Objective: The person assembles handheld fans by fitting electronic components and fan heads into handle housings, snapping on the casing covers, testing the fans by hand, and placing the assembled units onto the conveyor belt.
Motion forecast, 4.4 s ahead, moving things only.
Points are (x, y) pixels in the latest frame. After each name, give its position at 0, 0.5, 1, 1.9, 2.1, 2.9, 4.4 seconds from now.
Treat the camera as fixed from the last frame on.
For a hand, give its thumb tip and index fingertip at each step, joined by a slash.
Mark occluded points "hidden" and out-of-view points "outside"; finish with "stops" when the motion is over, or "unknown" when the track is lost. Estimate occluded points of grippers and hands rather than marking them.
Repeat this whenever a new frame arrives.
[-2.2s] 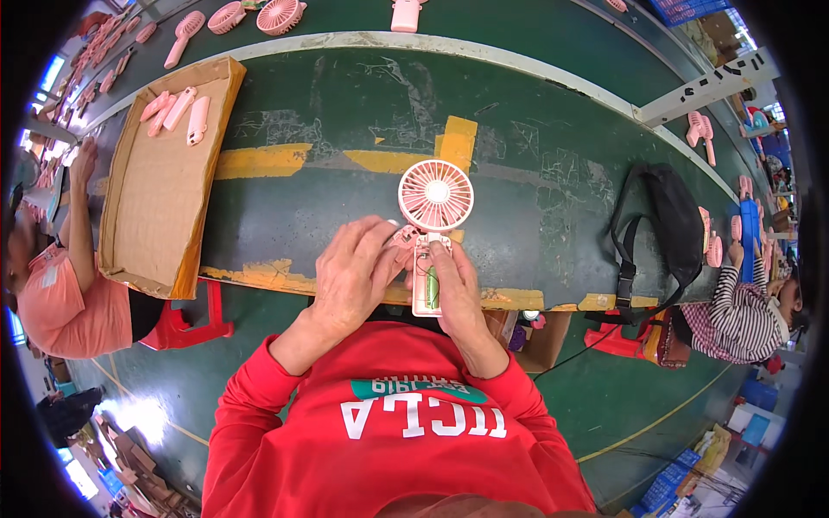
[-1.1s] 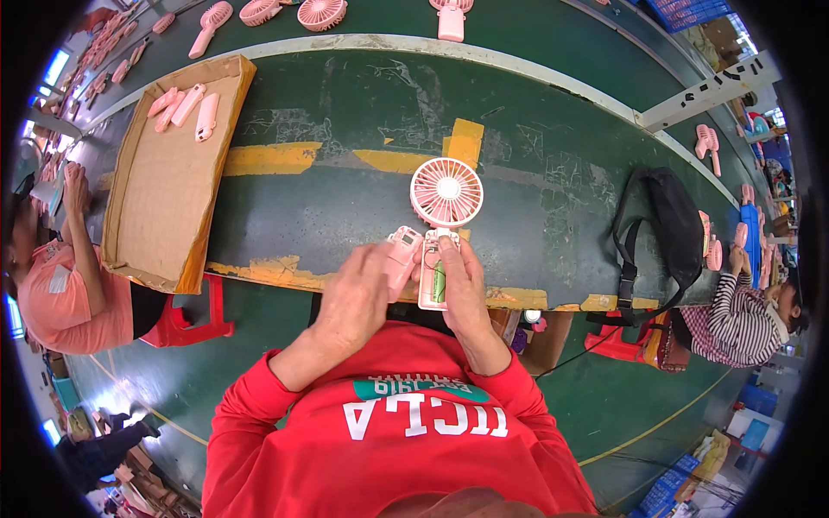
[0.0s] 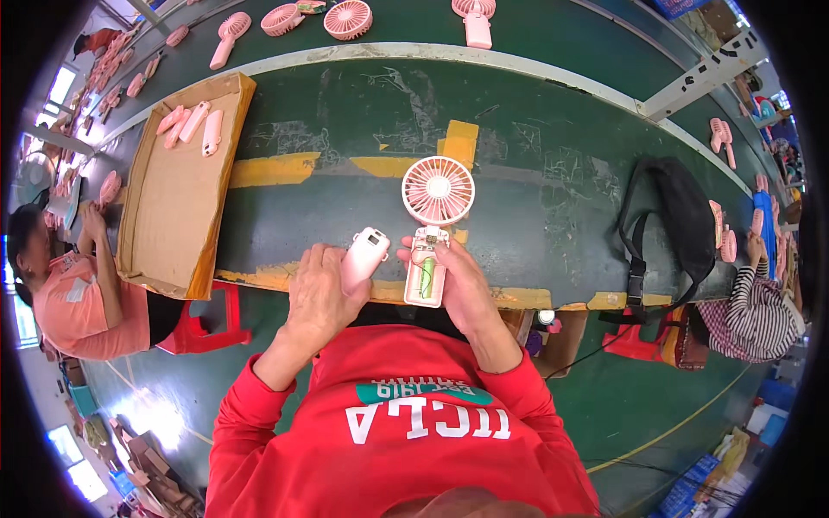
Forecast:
pink handheld fan (first): (434, 223) (442, 223) (446, 222) (432, 220) (427, 222) (418, 233) (417, 230)
pink handle cover (first): (364, 259) (429, 266) (436, 265) (423, 263) (417, 264) (402, 277) (404, 276)
left hand: (360, 283)/(340, 256) (416, 297)/(391, 246) (422, 294)/(394, 248) (421, 302)/(401, 256) (418, 303)/(401, 257) (425, 294)/(407, 277) (420, 282)/(428, 286)
right hand: (441, 243)/(420, 231) (438, 266)/(419, 231) (431, 274)/(413, 237) (426, 281)/(409, 238) (423, 279)/(408, 239) (435, 263)/(419, 240) (433, 251)/(418, 236)

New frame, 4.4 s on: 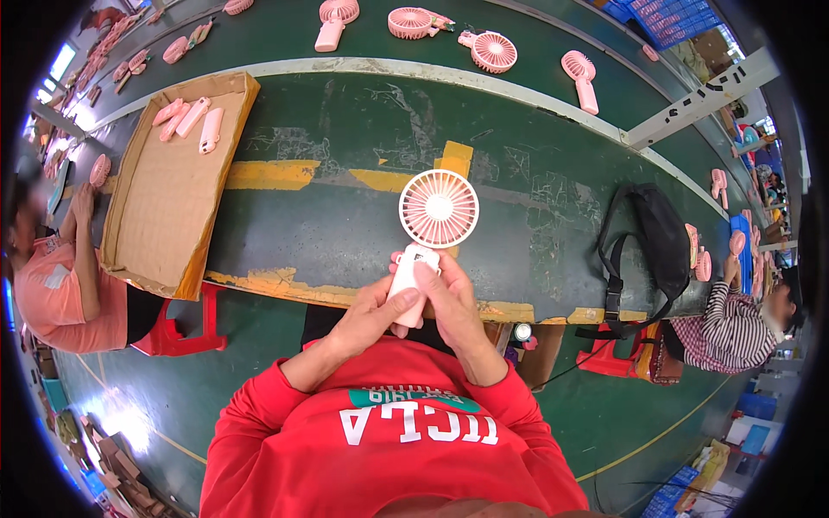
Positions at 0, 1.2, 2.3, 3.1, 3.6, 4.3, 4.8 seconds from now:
pink handheld fan (first): (429, 241) (428, 10) stops
pink handle cover (first): (413, 284) (426, 26) stops
pink handheld fan (second): (416, 22) (416, 22) (395, 159) (343, 211) (349, 238) (381, 263) (399, 259)
left hand: (413, 293)/(418, 299) (354, 30)/(343, 22) (398, 130)/(406, 109) (322, 183)/(344, 158) (319, 227)/(341, 184) (361, 230)/(370, 210) (379, 230)/(384, 207)
right hand: (427, 264)/(411, 250) (398, 224)/(388, 217) (399, 229)/(400, 203) (387, 319)/(370, 316) (423, 274)/(407, 278) (385, 296)/(377, 296) (404, 301)/(386, 280)

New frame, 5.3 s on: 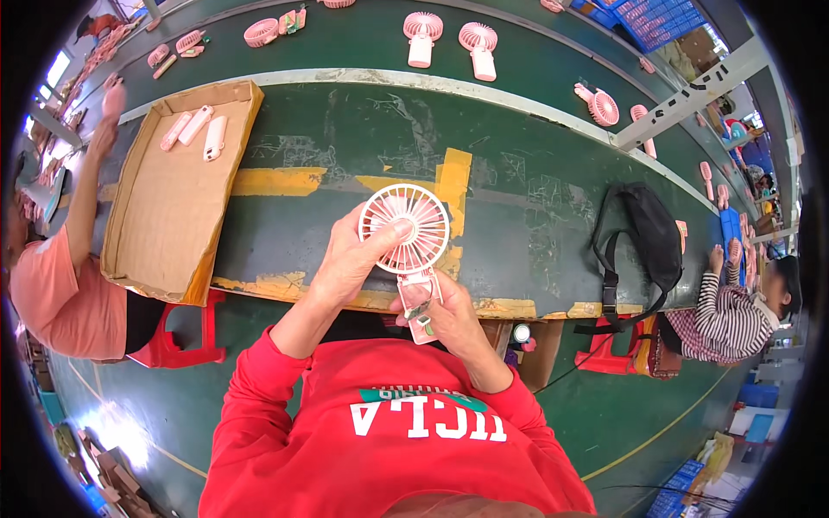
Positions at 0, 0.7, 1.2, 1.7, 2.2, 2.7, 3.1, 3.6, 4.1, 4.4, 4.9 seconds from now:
pink handheld fan (second): (409, 256) (426, 242) (423, 243) (423, 243) (422, 243) (420, 246) (420, 246) (419, 247) (420, 246) (416, 240) (427, 239)
left hand: (404, 224)/(406, 209) (417, 271)/(414, 237) (413, 268)/(413, 248) (409, 267)/(411, 251) (407, 263)/(403, 262) (407, 264)/(401, 265) (407, 271)/(412, 257) (408, 291)/(422, 265) (411, 283)/(428, 266) (401, 273)/(414, 257) (219, 142)/(207, 133)
right hand: (410, 287)/(403, 280) (432, 255)/(416, 262) (430, 256)/(415, 260) (431, 259)/(414, 260) (444, 248)/(416, 258) (440, 256)/(417, 260) (439, 259)/(419, 261) (429, 275)/(415, 260) (427, 270)/(414, 259) (426, 251)/(411, 258) (434, 248)/(419, 255)

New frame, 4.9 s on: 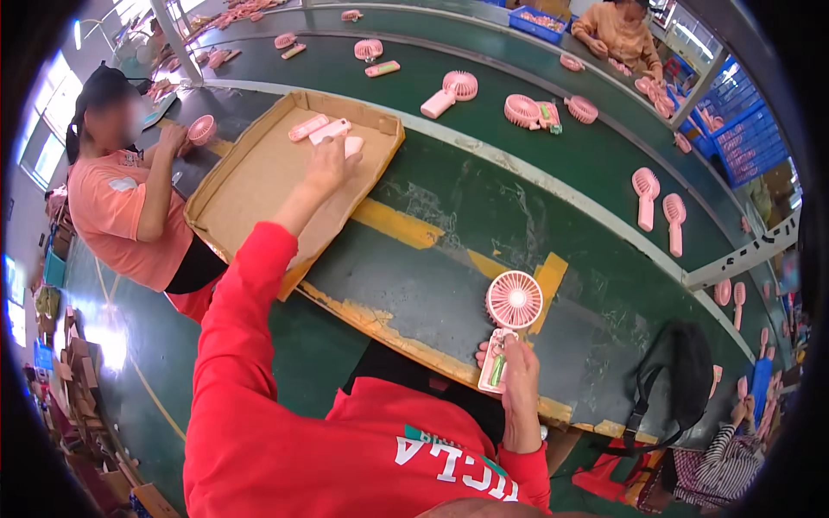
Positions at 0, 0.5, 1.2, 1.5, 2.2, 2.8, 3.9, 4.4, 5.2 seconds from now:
pink handle cover (second): (348, 148) (373, 163) (457, 284) (444, 292) (504, 350) (503, 352) stops
left hand: (353, 157)/(344, 143) (372, 186)/(363, 174) (452, 327)/(462, 307) (421, 313)/(416, 288) (473, 377)/(477, 331) (476, 380)/(478, 335) (473, 389)/(483, 341) (469, 387)/(482, 340) (465, 388)/(481, 344)
right hand: (511, 335)/(495, 336) (515, 333)/(502, 330) (517, 335)/(505, 328) (512, 329)/(496, 322) (505, 352)/(497, 327) (498, 361)/(493, 325) (501, 348)/(492, 331) (494, 347)/(490, 328) (490, 348)/(488, 330)

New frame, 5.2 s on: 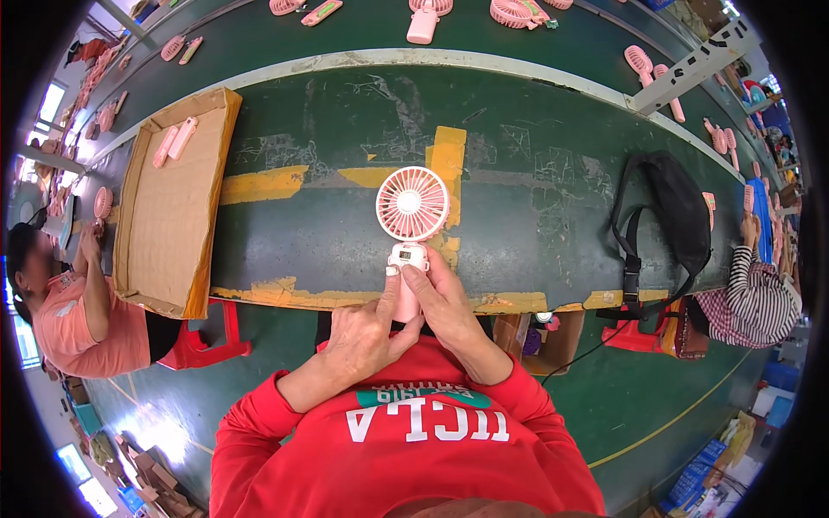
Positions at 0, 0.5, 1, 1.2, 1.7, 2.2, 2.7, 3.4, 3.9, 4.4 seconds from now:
pink handheld fan (second): (411, 240) (412, 240) (430, 243) (430, 242) (422, 209) (275, 39) (314, 10) stops
pink handle cover (second): (405, 281) (406, 284) (409, 287) (409, 284) (401, 249) (337, 102) (306, 27) stops
pink handheld fan (third): (301, 8) (301, 8) (301, 8) (301, 8) (301, 8) (301, 8) outside (391, 137) (392, 192) (405, 211)
left hand: (406, 319)/(393, 268) (406, 304)/(388, 281) (414, 300)/(409, 301) (416, 300)/(410, 304) (404, 269)/(405, 271) (287, 64)/(280, 46) (398, 19)/(385, 7) (409, 219)/(407, 191) (416, 170)/(388, 117) (399, 209)/(408, 147)
right hand: (408, 267)/(403, 246) (414, 265)/(402, 248) (421, 269)/(409, 247) (423, 268)/(413, 248) (412, 238)/(404, 223) (404, 205)/(395, 201) (404, 221)/(394, 214) (456, 200)/(451, 183) (411, 263)/(417, 234) (421, 279)/(438, 261)

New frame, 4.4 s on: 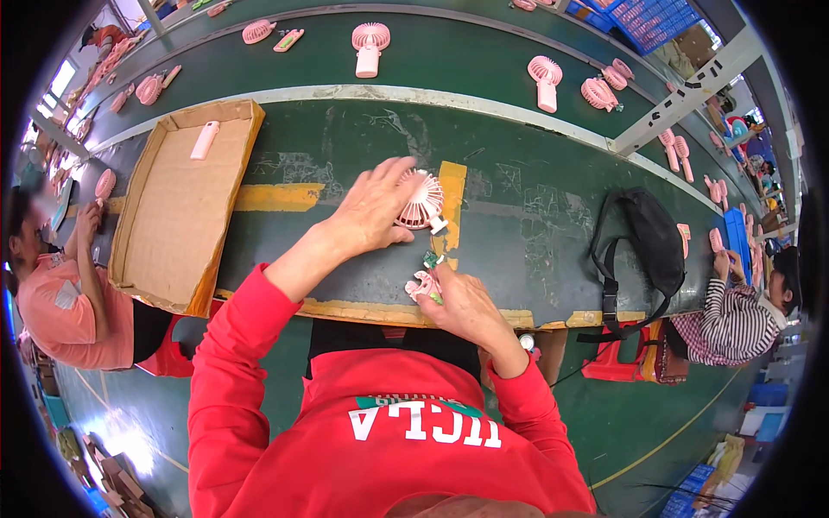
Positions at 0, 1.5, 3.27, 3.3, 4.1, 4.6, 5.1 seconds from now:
pink handheld fan (third): (421, 225) (412, 283) (414, 258) stops
left hand: (405, 231)/(420, 176) (405, 235)/(405, 208) (396, 281)/(398, 265) (396, 281)/(397, 266) (397, 280)/(395, 279) (398, 282)/(396, 280) (397, 296)/(413, 275)
right hand: (420, 294)/(436, 280) (420, 309)/(412, 308) (420, 271)/(404, 273) (420, 271)/(403, 273) (431, 266)/(410, 272) (428, 271)/(408, 274) (423, 280)/(406, 273)

